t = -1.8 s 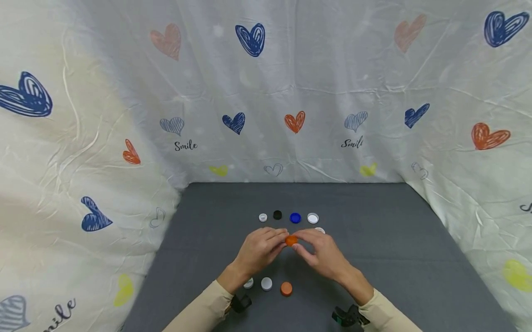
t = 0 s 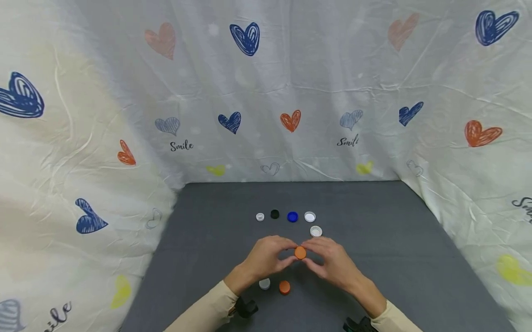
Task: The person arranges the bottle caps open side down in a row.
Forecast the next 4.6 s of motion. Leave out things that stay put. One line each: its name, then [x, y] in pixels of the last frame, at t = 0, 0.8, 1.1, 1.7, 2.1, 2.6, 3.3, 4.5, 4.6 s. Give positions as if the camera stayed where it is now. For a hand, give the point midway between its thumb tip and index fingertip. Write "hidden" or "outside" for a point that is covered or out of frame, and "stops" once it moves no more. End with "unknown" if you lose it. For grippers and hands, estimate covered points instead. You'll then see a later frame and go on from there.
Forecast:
orange bottle cap: [300, 253] [309, 276] [308, 281] stops
left hand: [297, 255] [303, 281] [301, 284] [295, 270] [299, 246] [303, 230] [307, 234] stops
right hand: [300, 255] [309, 279] [308, 284] [311, 273] [315, 250] [321, 232] [320, 230] [318, 235] [317, 235]

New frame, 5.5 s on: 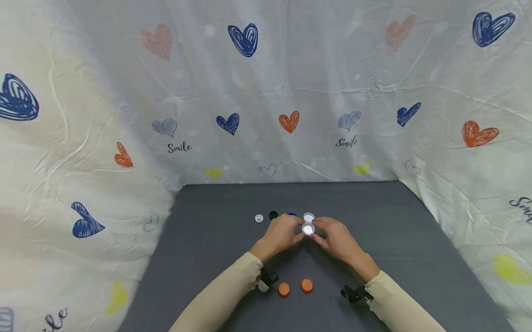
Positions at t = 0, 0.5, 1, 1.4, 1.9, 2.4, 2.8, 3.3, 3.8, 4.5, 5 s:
large white bottle cap: [308, 229] [302, 226] [294, 230] [290, 236] [290, 236] [290, 237] [287, 233] [288, 241] [292, 241] [314, 250] [328, 269]
left hand: [304, 230] [298, 227] [290, 231] [285, 238] [281, 237] [284, 239] [282, 236] [282, 243] [283, 241] [309, 252] [320, 272]
right hand: [308, 231] [303, 228] [296, 232] [291, 238] [291, 239] [291, 239] [294, 238] [289, 241] [293, 242] [314, 252] [328, 270]

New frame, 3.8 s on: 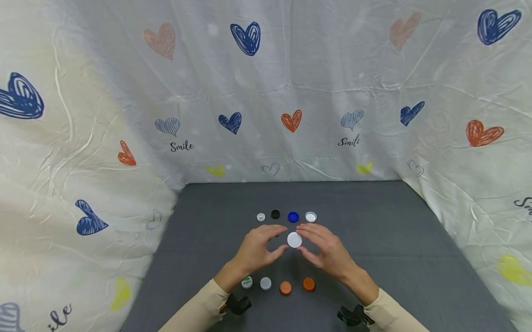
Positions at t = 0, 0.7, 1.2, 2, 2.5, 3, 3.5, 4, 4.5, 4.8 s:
large white bottle cap: [294, 240] [316, 249] [330, 268] [333, 278] [328, 278] stops
left hand: [285, 240] [311, 252] [321, 271] [323, 280] [308, 259] [278, 230] [256, 219] [254, 215] [254, 220] [254, 220]
right hand: [295, 241] [316, 251] [330, 269] [332, 277] [324, 257] [299, 233] [276, 221] [264, 214] [262, 219] [263, 221]

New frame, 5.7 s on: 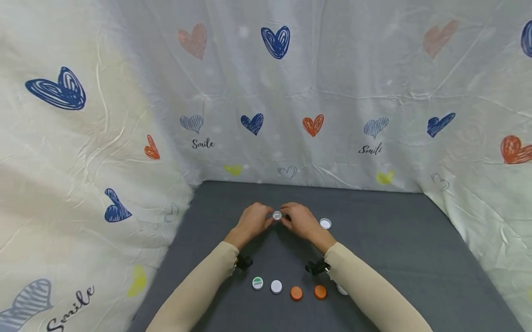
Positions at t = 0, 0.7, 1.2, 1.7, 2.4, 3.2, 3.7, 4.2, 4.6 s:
small white bottle cap with a printed code: [277, 216] [283, 220] [286, 233] [288, 233] [287, 231] [288, 235] [279, 235] [271, 242] [269, 249]
left hand: [273, 216] [279, 222] [281, 234] [283, 234] [283, 234] [283, 235] [275, 236] [268, 243] [266, 250]
right hand: [277, 216] [283, 222] [285, 234] [288, 235] [291, 235] [287, 237] [277, 237] [270, 244] [267, 251]

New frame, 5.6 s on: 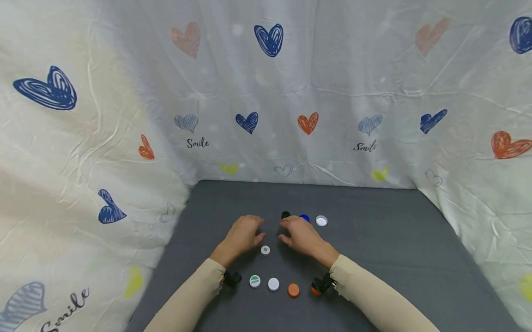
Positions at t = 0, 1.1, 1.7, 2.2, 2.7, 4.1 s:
black bottle cap: [285, 215] [287, 215] [287, 217] [286, 212] [286, 207] [288, 226]
left hand: [263, 228] [281, 216] [280, 218] [280, 216] [283, 208] [283, 228]
right hand: [277, 231] [290, 219] [290, 222] [288, 217] [288, 209] [288, 229]

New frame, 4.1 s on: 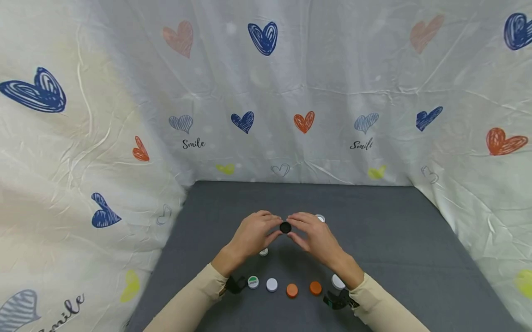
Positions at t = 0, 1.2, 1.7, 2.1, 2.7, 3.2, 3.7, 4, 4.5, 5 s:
black bottle cap: [285, 227] [287, 225] [289, 230] [291, 228] [284, 236] [280, 245] [280, 250] stops
left hand: [280, 228] [282, 227] [283, 230] [283, 227] [281, 237] [275, 249] [273, 253] [271, 248] [279, 223] [292, 217]
right hand: [286, 229] [292, 227] [290, 231] [291, 230] [284, 239] [281, 250] [281, 250] [283, 248] [298, 223] [303, 217]

